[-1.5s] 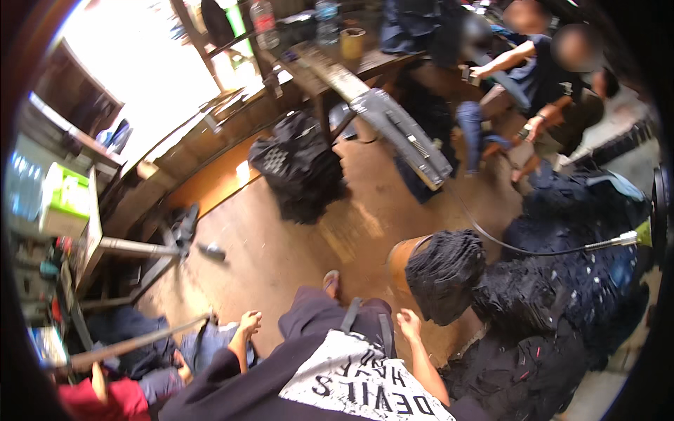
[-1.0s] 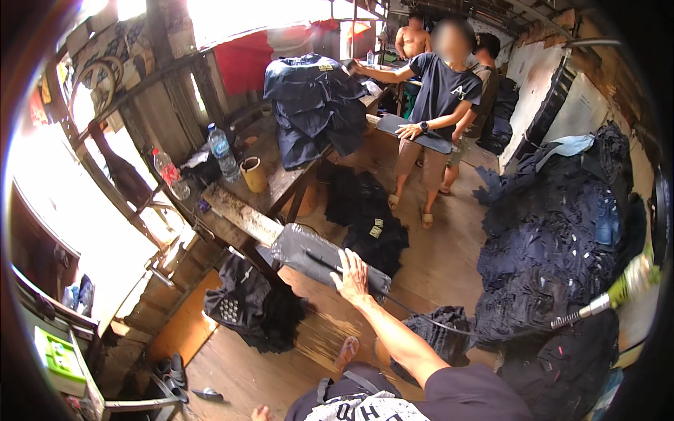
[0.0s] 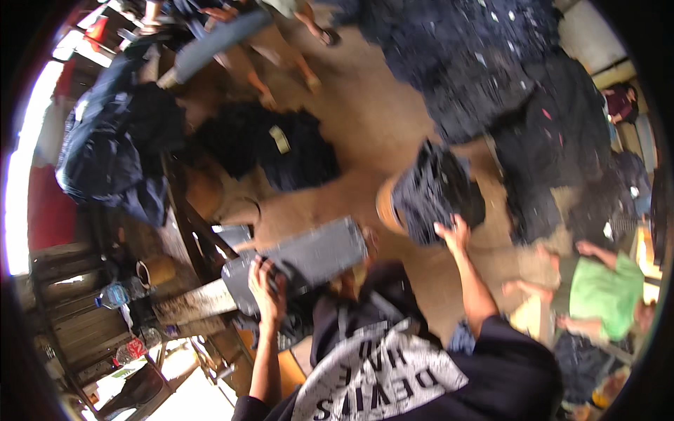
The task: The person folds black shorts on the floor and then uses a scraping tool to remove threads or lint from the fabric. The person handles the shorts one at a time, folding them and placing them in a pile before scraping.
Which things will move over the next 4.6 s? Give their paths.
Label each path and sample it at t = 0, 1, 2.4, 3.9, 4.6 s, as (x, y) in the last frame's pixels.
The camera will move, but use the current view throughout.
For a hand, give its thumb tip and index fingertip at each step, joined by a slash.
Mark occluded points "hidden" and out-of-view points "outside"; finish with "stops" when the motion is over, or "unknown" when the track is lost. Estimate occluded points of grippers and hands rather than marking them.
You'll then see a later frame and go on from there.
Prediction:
black denim shorts: (440, 192) (438, 194) (327, 250) (279, 269) (278, 270)
pen-shaped rotary scraping tool with cable: (273, 280) (435, 179) (290, 260) hidden (324, 254)
left hand: (282, 279)/(270, 264) (355, 225)/(339, 197) (274, 268)/(250, 255) (214, 270)/(208, 263) (319, 263)/(306, 245)
right hand: (435, 226)/(451, 213) (431, 214)/(444, 196) (297, 265)/(311, 265) (298, 259)/(280, 245) (351, 248)/(341, 222)

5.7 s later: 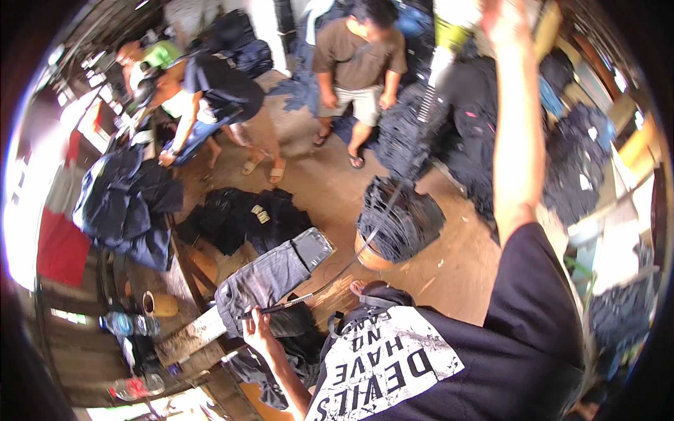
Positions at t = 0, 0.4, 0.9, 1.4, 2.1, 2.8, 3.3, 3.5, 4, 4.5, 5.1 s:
pen-shaped rotary scraping tool with cable: (269, 309) (252, 303) (260, 302) (276, 286) (276, 245) (274, 266) (271, 267) stops
left hand: (257, 312)/(251, 306) (239, 303)/(237, 298) (254, 306)/(246, 298) (258, 294)/(260, 287) (265, 285)/(252, 281) (265, 291)/(249, 275) stops

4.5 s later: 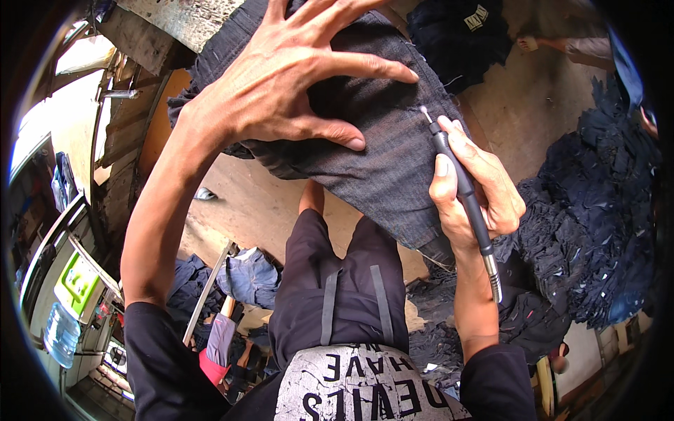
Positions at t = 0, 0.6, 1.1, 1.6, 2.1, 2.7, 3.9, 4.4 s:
black denim shorts: (369, 124) (367, 120) (369, 121) (371, 122) (372, 122) (339, 109) (372, 106) (383, 102)
pen-shaped rotary scraping tool with cable: (461, 184) (449, 169) (454, 184) (447, 188) (459, 195) (490, 202) (422, 200) (431, 196)
left hand: (370, 141)/(415, 76) (358, 133)/(407, 72) unknown
right hand: (439, 151)/(451, 130) (429, 140)/(436, 112) (436, 156)/(441, 128) (430, 161)/(433, 135) (443, 165)/(444, 137) (465, 154)/(483, 157) (403, 176)/(411, 167) (384, 168)/(426, 156)

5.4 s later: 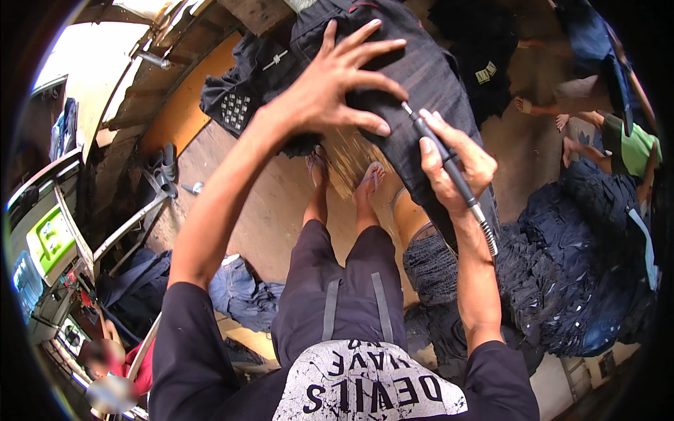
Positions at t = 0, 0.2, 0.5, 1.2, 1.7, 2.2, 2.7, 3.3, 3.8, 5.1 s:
black denim shorts: (405, 89) (401, 101) (415, 96) (418, 114) (419, 116) (421, 108) (420, 109) (419, 115) (421, 117) (461, 262)
pen-shaped rotary scraping tool with cable: (447, 163) (468, 156) (427, 165) (420, 169) (429, 169) (424, 158) (420, 159) (422, 171) (422, 175) (494, 318)
left hand: (383, 134)/(399, 97) (385, 127)/(410, 81) (378, 139)/(409, 92) (371, 142)/(410, 97) (370, 142)/(407, 94) (373, 144)/(417, 90) (370, 136)/(412, 86) (370, 138)/(408, 87) (371, 142)/(410, 88) (449, 269)/(444, 259)
right hand: (425, 140)/(432, 118) (450, 132)/(453, 111) (401, 141)/(403, 120) (402, 147)/(397, 124) (414, 148)/(412, 124) (410, 138)/(410, 112) (406, 138)/(405, 112) (409, 152)/(408, 126) (405, 156)/(405, 132) (505, 293)/(514, 293)

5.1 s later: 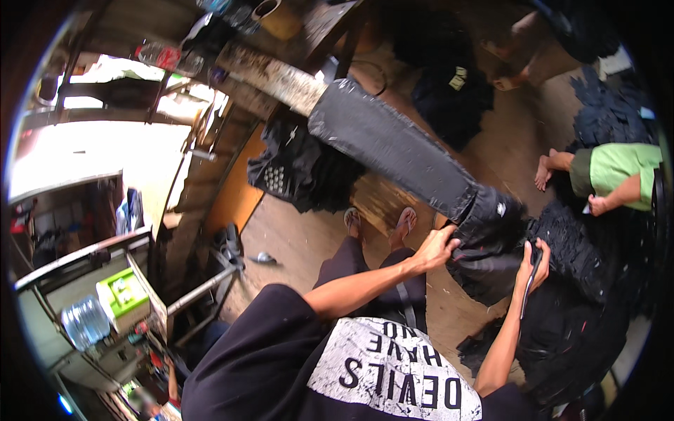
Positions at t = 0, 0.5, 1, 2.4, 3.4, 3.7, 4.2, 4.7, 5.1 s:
black denim shorts: (490, 242) (328, 207) (271, 153) stops
black denim shorts: (463, 256) (463, 256) (463, 256) (493, 239) (403, 151) (387, 137) (384, 145) (381, 153) (379, 153)
pen-shaped rotary scraping tool with cable: (531, 274) (486, 296) (446, 316) (460, 242) (449, 165) (435, 144) (441, 156) (417, 156) (416, 153)
left hand: (459, 238)/(454, 232) (336, 240)/(333, 234) (258, 187)/(244, 178) (465, 167)/(478, 178) (402, 136)/(401, 141) (368, 131)/(371, 103) (382, 147)/(384, 122) (378, 149)/(398, 114) (378, 147)/(399, 111)
right hand: (530, 244)/(540, 240) (484, 263)/(490, 264) (445, 286)/(453, 284) (456, 229)/(472, 224) (426, 151)/(454, 141) (409, 131)/(433, 117) (426, 141)/(426, 132) (402, 147)/(399, 133) (403, 147)/(399, 131)

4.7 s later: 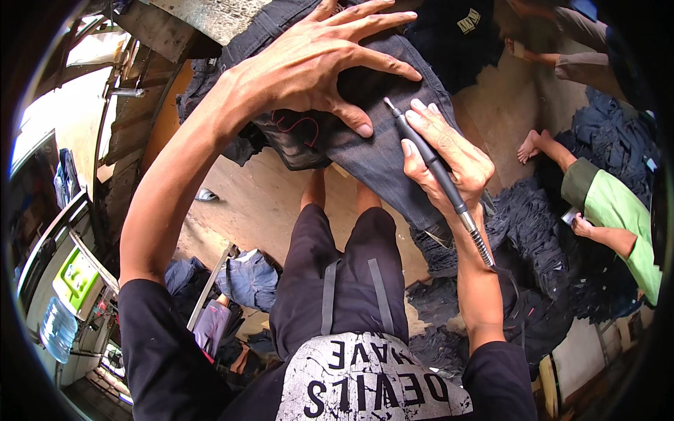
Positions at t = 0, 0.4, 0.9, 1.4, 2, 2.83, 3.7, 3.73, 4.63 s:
black denim shorts: (363, 121) (357, 112) (372, 107) (375, 103) (357, 103) (364, 103) (341, 125) (336, 119) (397, 143)
pen-shaped rotary scraping tool with cable: (434, 168) (434, 162) (441, 165) (450, 169) (440, 157) (442, 168) (504, 245) (497, 242) (486, 206)
left hand: (366, 132)/(416, 76) (367, 129)/(420, 73) (369, 133)/(424, 73) (369, 131)/(424, 73) (368, 121)/(422, 66) (365, 121)/(420, 68) (246, 90)/(217, 52) (252, 94)/(226, 50) (334, 56)/(312, 46)
right hand: (409, 139)/(412, 117) (411, 138)/(413, 112) (426, 143)/(428, 114) (436, 144)/(439, 116) (417, 130)/(422, 102) (427, 142)/(426, 114) (496, 201)/(507, 199) (485, 195)/(501, 192) (478, 182)/(492, 177)

